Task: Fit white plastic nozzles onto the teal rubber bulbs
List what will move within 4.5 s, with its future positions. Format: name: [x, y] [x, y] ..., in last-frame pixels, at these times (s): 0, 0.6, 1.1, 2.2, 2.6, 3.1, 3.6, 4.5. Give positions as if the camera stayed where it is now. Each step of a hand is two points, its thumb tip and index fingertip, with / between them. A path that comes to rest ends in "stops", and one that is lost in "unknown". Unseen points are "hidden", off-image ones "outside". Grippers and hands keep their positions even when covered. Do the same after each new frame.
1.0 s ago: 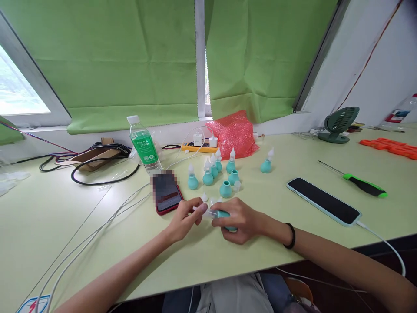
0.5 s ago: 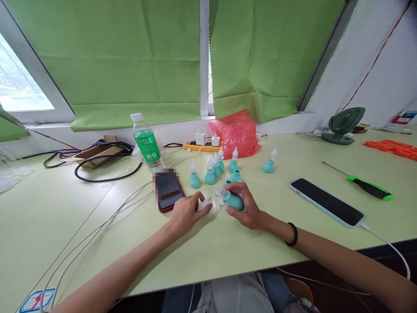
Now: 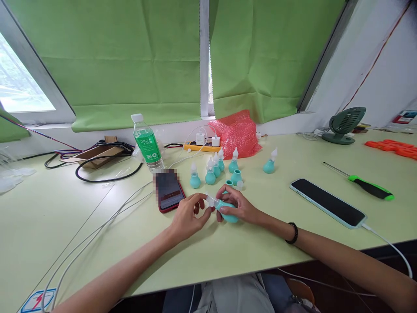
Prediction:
teal rubber bulb: [227, 211] [225, 217] [222, 214] [231, 211] [237, 204] [225, 217] [225, 217] [230, 210]
white plastic nozzle: [211, 202] [214, 202] [212, 204] [214, 203] [219, 195] [208, 212] [210, 215] [206, 203]
left hand: [211, 207]/[211, 203] [213, 204]/[213, 209] [212, 204]/[212, 207] [211, 211]/[211, 213] [212, 215]/[212, 218] [201, 202]/[210, 203] [216, 213]/[204, 224] [213, 203]/[209, 215]
right hand: [220, 210]/[222, 201] [219, 212]/[223, 201] [216, 212]/[222, 202] [222, 208]/[225, 197] [227, 198]/[225, 193] [216, 222]/[214, 211] [214, 226]/[216, 218] [221, 218]/[221, 213]

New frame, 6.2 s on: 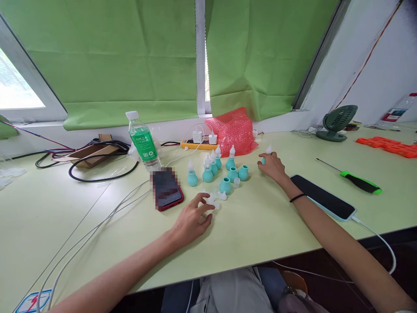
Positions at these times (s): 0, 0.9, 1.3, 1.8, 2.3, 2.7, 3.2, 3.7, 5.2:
teal rubber bulb: [265, 162] [220, 215] [220, 211] [223, 204] [223, 207] [222, 207] [220, 209] stops
white plastic nozzle: [268, 150] [207, 211] [209, 207] [207, 199] [210, 202] [210, 201] [210, 203] [211, 205] [206, 208]
left hand: [209, 215]/[217, 210] [207, 201]/[201, 223] [201, 196]/[200, 193] [206, 206]/[208, 196] [209, 206]/[212, 201] [207, 205]/[209, 205] [207, 205]/[206, 207] [206, 209]/[207, 211] [213, 208]/[205, 213]
right hand: [259, 161]/[259, 155] [219, 225]/[205, 224] [213, 215]/[206, 202] [213, 207]/[212, 197] [214, 208]/[211, 203] [214, 208]/[212, 201] [214, 208]/[212, 202] [214, 210]/[211, 206] [212, 216]/[211, 208]

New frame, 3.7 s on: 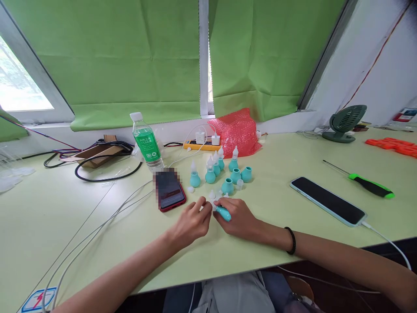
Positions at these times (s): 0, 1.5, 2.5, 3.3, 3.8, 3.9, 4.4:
teal rubber bulb: [223, 213] [225, 215] [219, 220] [249, 167] [241, 170] stops
white plastic nozzle: [214, 207] [210, 210] [206, 219] hidden hidden hidden hidden
left hand: [209, 211]/[210, 212] [216, 210]/[208, 215] [213, 206]/[201, 220] [213, 216]/[221, 198] [216, 219]/[221, 198] [214, 216]/[222, 198] [213, 216]/[220, 198]
right hand: [217, 212]/[214, 208] [215, 218]/[214, 210] [212, 229]/[210, 222] [250, 160]/[247, 160] [247, 160]/[246, 156] [241, 165]/[241, 158] [232, 164]/[230, 154]

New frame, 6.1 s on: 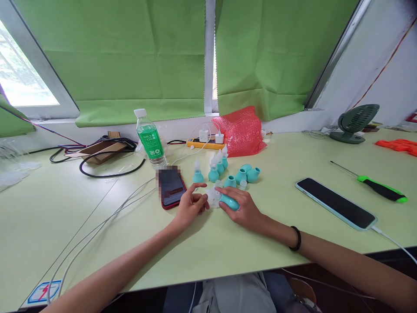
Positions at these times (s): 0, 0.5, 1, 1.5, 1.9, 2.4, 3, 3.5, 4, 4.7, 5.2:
teal rubber bulb: [229, 203] [228, 206] [229, 210] [230, 212] [230, 212] [231, 209] [231, 212] [233, 208] [231, 210] [238, 193] [225, 215]
white plastic nozzle: [214, 197] [213, 202] [214, 204] [215, 205] [215, 205] [215, 203] [215, 206] [216, 202] [216, 206] [218, 189] [207, 223]
left hand: [209, 195]/[208, 189] [213, 203]/[217, 197] [213, 203]/[215, 203] [212, 209]/[215, 208] [212, 207]/[211, 207] [213, 202]/[218, 198] [211, 207]/[210, 208] [213, 203]/[216, 201] [212, 210]/[211, 209] [205, 200]/[207, 203] [206, 195]/[211, 195]
right hand: [221, 203]/[214, 190] [220, 208]/[217, 201] [221, 207]/[216, 203] [223, 210]/[218, 210] [222, 210]/[218, 211] [223, 209]/[220, 209] [223, 211]/[220, 213] [225, 208]/[222, 208] [223, 210]/[220, 212] [225, 196]/[226, 186] [218, 229]/[215, 217]

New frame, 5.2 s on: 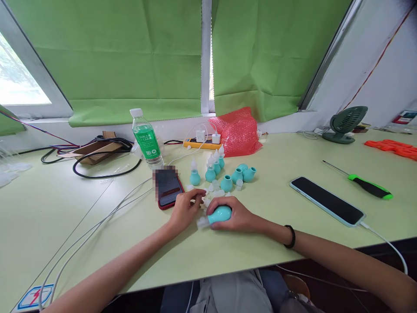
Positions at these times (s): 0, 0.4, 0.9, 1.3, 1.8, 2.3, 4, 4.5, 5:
teal rubber bulb: [221, 214] [225, 207] [221, 215] [223, 219] [259, 156] [258, 166] stops
teal rubber bulb: [221, 163] [221, 163] [221, 163] [221, 163] [221, 163] [221, 163] [221, 163] [220, 163] [219, 185]
white plastic nozzle: [203, 223] [208, 207] [206, 211] [201, 207] [216, 211] [219, 214] stops
white plastic nozzle: [222, 151] [222, 151] [222, 151] [222, 151] [222, 151] [222, 151] [222, 151] [221, 152] [226, 163]
left hand: [202, 195]/[207, 195] [213, 205]/[211, 208] [211, 205]/[201, 221] [205, 194]/[199, 215] [215, 216]/[222, 201] [216, 217]/[225, 203] [216, 220]/[224, 203] [216, 219]/[224, 203] [211, 212]/[213, 206]
right hand: [214, 228]/[211, 216] [213, 216]/[214, 204] [211, 224]/[209, 217] [215, 226]/[213, 219] [253, 154]/[254, 150] [260, 158]/[258, 157] unknown

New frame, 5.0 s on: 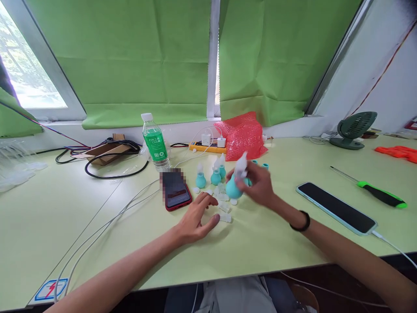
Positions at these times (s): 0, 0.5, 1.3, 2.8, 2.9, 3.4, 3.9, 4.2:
teal rubber bulb: [234, 187] [231, 214] [228, 212] [230, 207] [230, 209] [234, 199] [234, 197] [233, 208]
white plastic nozzle: [241, 167] [213, 205] [217, 210] [220, 202] [219, 202] [221, 192] [221, 192] [219, 206]
left hand: [219, 214]/[220, 208] [213, 200]/[205, 217] [210, 204]/[211, 200] [214, 207]/[216, 207] [215, 206]/[216, 208] [211, 198]/[212, 202] [214, 206]/[216, 209] [214, 206]/[213, 207]
right hand: [236, 177]/[235, 175] [220, 215]/[216, 205] [220, 218]/[216, 211] [222, 208]/[221, 205] [222, 208]/[220, 206] [226, 200]/[224, 193] [224, 200]/[220, 192] [223, 215]/[220, 206]

